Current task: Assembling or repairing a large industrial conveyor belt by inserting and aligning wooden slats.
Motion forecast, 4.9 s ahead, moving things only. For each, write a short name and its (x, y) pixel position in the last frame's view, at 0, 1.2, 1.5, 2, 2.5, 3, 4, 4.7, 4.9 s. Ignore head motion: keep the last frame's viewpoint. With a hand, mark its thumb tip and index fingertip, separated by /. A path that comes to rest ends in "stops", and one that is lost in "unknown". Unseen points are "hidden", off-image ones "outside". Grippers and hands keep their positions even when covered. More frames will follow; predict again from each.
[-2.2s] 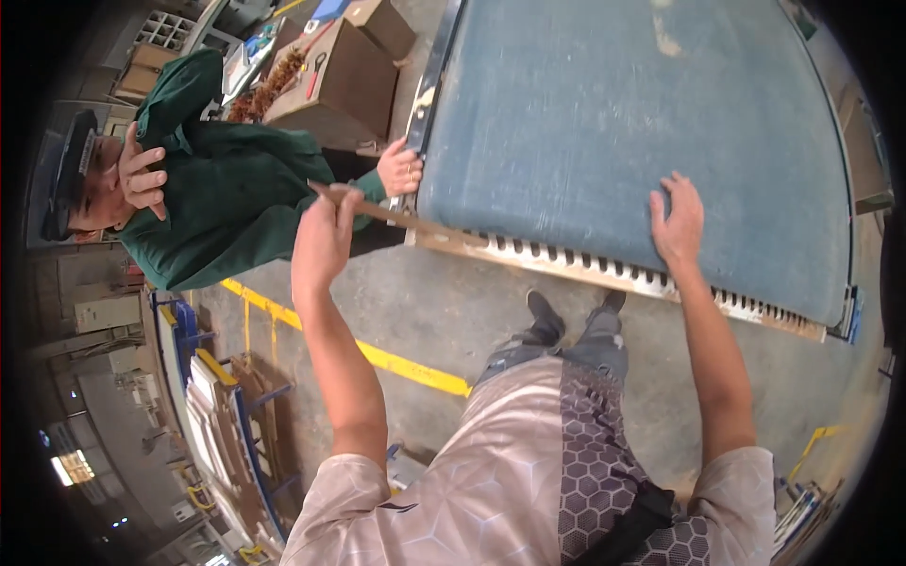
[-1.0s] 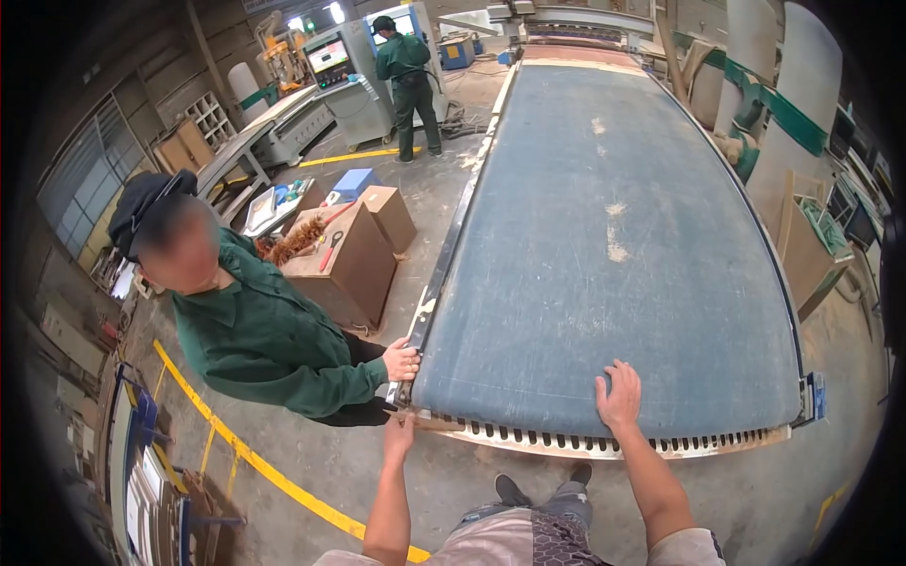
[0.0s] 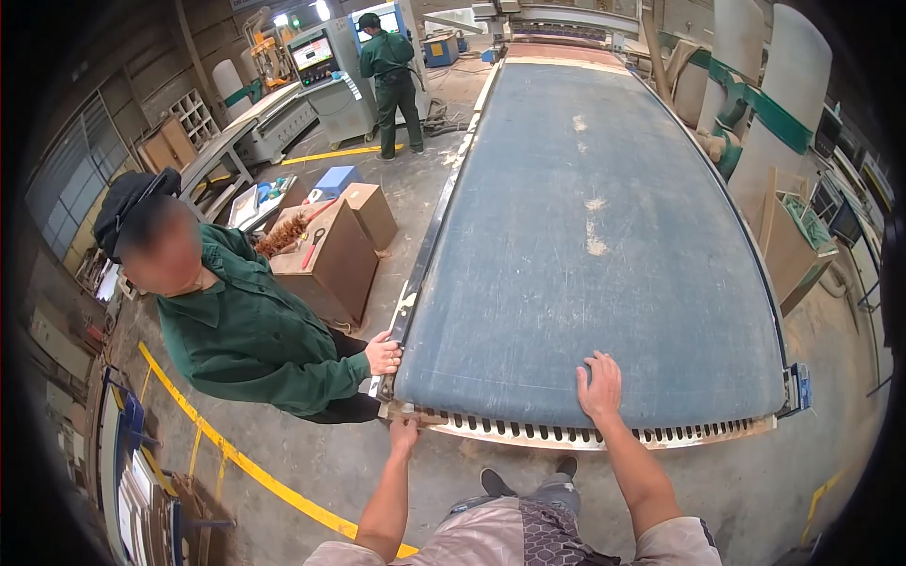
thin pointed wooden slat: (419, 417) (402, 420) stops
left hand: (416, 415)/(416, 419) (389, 416)/(388, 417) (394, 417)/(394, 419) (398, 419)/(397, 420) (396, 418)/(394, 418) (374, 421)/(375, 423) (397, 423)/(397, 427) (402, 418)/(402, 420) (389, 421)/(390, 421)

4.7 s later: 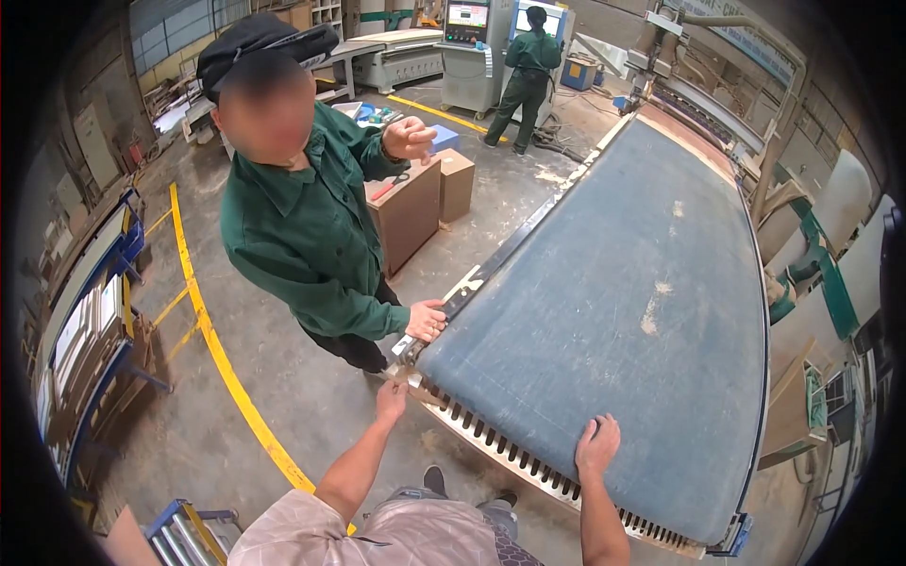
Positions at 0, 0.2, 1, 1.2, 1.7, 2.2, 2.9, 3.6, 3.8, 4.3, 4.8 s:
thin pointed wooden slat: (412, 392) (407, 389) (394, 390) (404, 388) (412, 397) (418, 394) (404, 384) (390, 380) (381, 382) (382, 372) (397, 360)
left hand: (404, 383)/(402, 384) (392, 379)/(391, 379) (362, 376)/(363, 381) (371, 373)/(373, 376) (403, 386)/(401, 389) (410, 386)/(408, 391) (381, 369)/(383, 370) (348, 354)/(348, 348) (331, 363)/(332, 359) (336, 340)/(336, 334) (353, 319)/(355, 308)
right hand: (593, 424)/(601, 418) (593, 427)/(602, 422) (588, 425)/(598, 420) (588, 424)/(598, 419) (589, 427)/(600, 421) (509, 406)/(518, 390) (622, 450)/(630, 448) stops

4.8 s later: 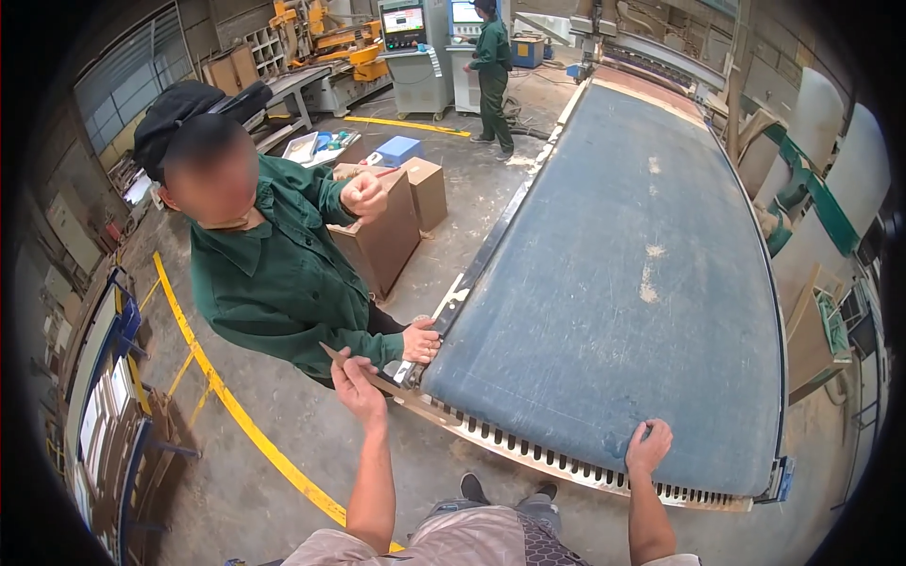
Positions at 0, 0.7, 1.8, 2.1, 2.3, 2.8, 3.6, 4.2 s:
thin pointed wooden slat: (395, 392) (398, 390) (401, 395) (402, 400) (404, 406) (418, 417) (416, 415) (411, 407)
left hand: (343, 363)/(342, 350) (356, 362)/(357, 353) (357, 366)/(360, 357) (363, 375)/(366, 368) (365, 387)/(368, 380) (388, 404)/(391, 408) (383, 406)/(383, 406) (378, 395)/(375, 392)

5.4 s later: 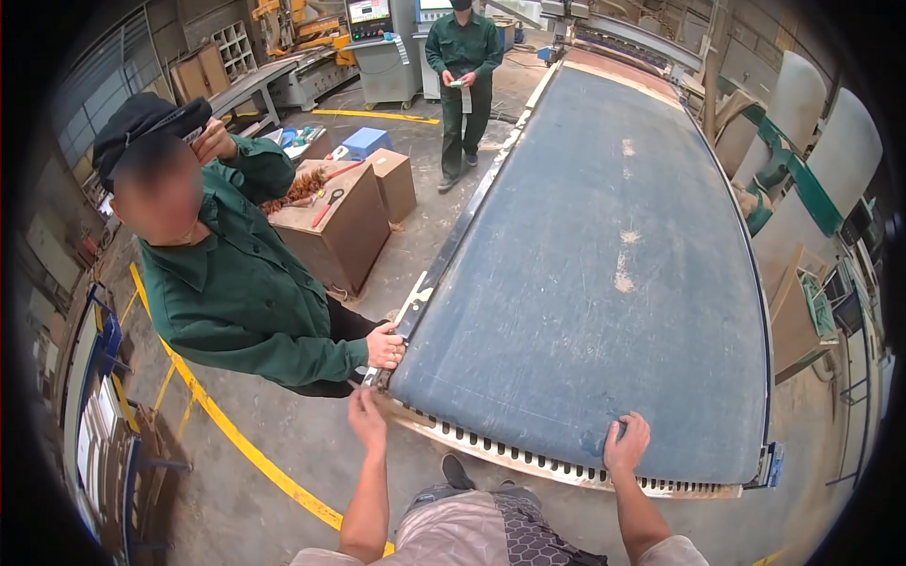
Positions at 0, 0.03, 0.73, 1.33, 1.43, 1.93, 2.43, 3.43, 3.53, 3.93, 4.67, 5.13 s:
thin pointed wooden slat: (388, 405) (388, 404) (379, 422) (375, 413) (372, 420) (404, 422) (407, 422) (403, 416) (402, 414) (398, 414) (387, 419) (396, 419)
left hand: (364, 389)/(366, 389) (360, 389)/(361, 389) (358, 418)/(357, 422) (330, 402)/(334, 404) (319, 413)/(322, 412) (389, 417)/(389, 422) (395, 419)/(396, 421) (388, 408)/(391, 411) (384, 407)/(389, 412) (374, 405)/(378, 407) (341, 409)/(347, 402) (354, 411)/(356, 404)

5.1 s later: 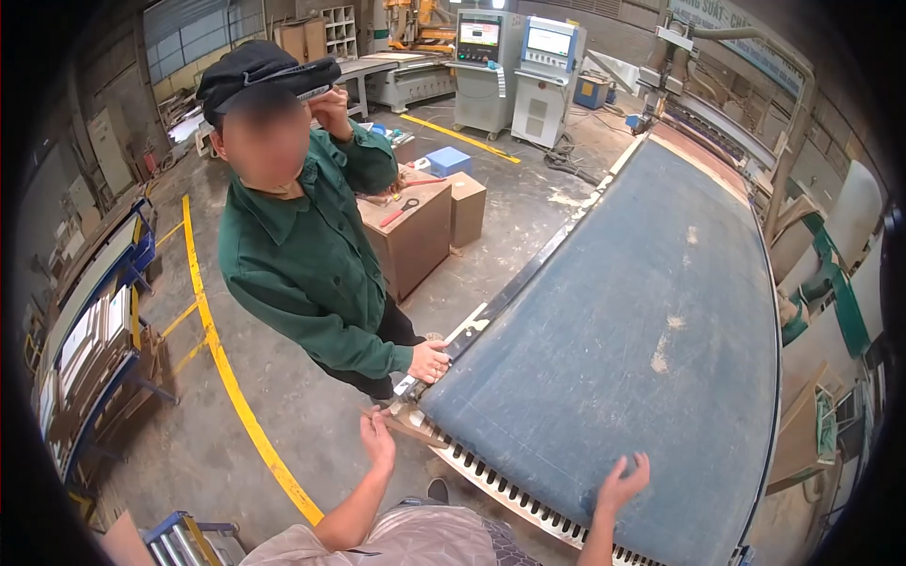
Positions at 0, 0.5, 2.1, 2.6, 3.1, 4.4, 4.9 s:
left hand: (373, 412)/(377, 406) (373, 417)/(374, 411) (397, 424)/(400, 423) (391, 416)/(394, 424) (390, 421)/(392, 420) (381, 417)/(391, 417) (390, 420)/(396, 423)
right hand: (621, 461)/(636, 456) (579, 471)/(585, 464) (279, 513)/(236, 496) (599, 453)/(608, 442) (645, 476)/(653, 476) (404, 526)/(401, 520) (396, 540)/(397, 536)

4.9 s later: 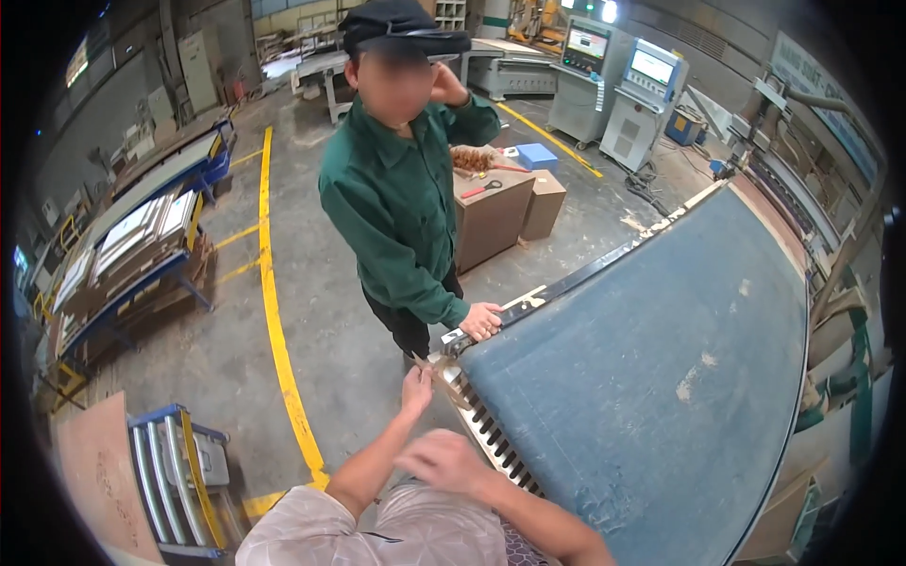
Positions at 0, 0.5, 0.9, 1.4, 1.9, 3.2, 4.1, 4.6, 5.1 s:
thin pointed wooden slat: (443, 385) (445, 384) (442, 385) (440, 386) (440, 380) (439, 375) (441, 377) (433, 368) (443, 353)
left hand: (426, 367)/(430, 374) (428, 368)/(431, 370) (427, 369)/(431, 373) (422, 368)/(427, 370) (415, 355)/(421, 355) (421, 352)/(428, 355) (420, 353)/(426, 354) (404, 333)/(409, 332) (421, 308)/(427, 307)
right hand: (403, 466)/(405, 463) (601, 511)/(614, 505) (623, 523)/(633, 524) stops

